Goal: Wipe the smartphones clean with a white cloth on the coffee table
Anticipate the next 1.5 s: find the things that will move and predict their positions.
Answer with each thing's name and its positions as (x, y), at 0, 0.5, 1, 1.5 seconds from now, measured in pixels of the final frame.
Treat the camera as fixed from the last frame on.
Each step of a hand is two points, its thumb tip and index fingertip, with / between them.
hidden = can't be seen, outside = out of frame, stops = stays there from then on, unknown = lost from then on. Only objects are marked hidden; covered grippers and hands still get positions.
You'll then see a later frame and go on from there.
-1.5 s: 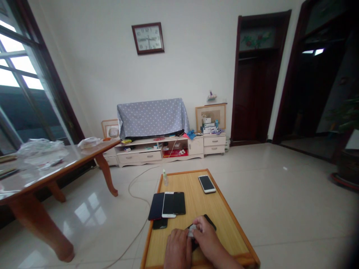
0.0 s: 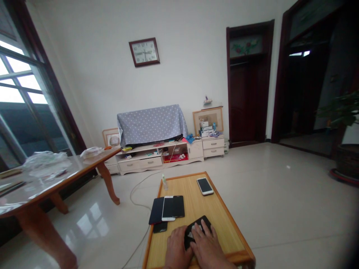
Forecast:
small white cloth: (193, 233) (195, 231) (202, 220) (203, 219)
left hand: (189, 246)/(187, 229) (186, 251)/(182, 230) (186, 249)/(182, 229) (185, 250)/(179, 227)
right hand: (192, 242)/(190, 229) (191, 247)/(189, 233) (197, 232)/(197, 222) (194, 230)/(195, 223)

